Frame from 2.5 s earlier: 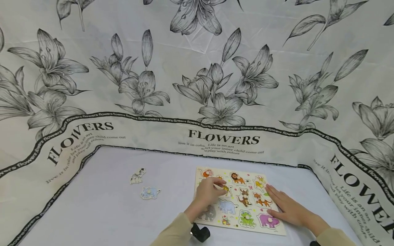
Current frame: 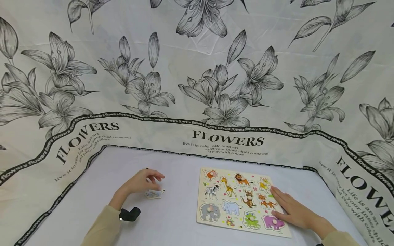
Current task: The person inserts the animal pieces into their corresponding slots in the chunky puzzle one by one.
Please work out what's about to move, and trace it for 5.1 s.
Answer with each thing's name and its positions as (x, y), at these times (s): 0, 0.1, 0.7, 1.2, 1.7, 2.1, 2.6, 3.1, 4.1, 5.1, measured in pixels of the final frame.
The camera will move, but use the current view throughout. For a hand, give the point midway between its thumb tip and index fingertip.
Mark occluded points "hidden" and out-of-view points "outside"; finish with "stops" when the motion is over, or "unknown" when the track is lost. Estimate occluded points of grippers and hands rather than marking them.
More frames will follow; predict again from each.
light blue rhino puzzle piece: (155, 194) (155, 194) (155, 194) (156, 192) (156, 193) (156, 193) (158, 192) (165, 192) (185, 193) (211, 195)
left hand: (169, 183) (167, 183) (163, 190) (162, 190) (162, 191) (162, 191) (163, 190) (170, 189) (190, 191) (215, 195)

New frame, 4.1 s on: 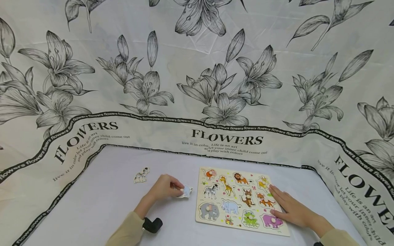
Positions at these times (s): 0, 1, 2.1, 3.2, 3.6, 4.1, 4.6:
light blue rhino puzzle piece: (184, 192) (210, 194) (230, 205) stops
left hand: (189, 191) (214, 194) (235, 202) (237, 206) (236, 205) (230, 198) (216, 184)

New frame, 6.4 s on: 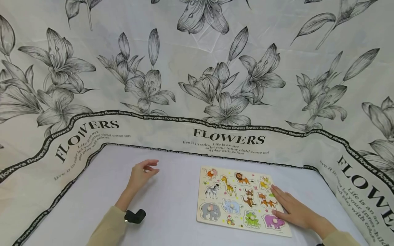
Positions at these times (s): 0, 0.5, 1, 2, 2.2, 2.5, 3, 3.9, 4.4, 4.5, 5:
zebra puzzle piece: (143, 175) (143, 175) (143, 175) (143, 174) (143, 174) (143, 174) (144, 174) (151, 176) (159, 176) (161, 175) (170, 173)
left hand: (165, 165) (155, 163) (151, 168) (150, 171) (150, 172) (150, 172) (150, 171) (157, 172) (166, 173) (167, 172) (176, 171)

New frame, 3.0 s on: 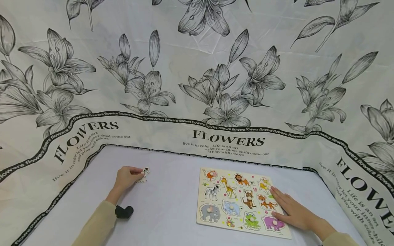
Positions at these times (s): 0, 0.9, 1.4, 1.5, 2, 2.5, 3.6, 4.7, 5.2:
zebra puzzle piece: (143, 176) (150, 177) (159, 177) (160, 176) (170, 175) (184, 177) (208, 186) (213, 191) (214, 190)
left hand: (149, 173) (156, 174) (165, 174) (166, 174) (176, 172) (189, 175) (212, 183) (220, 189) (220, 188)

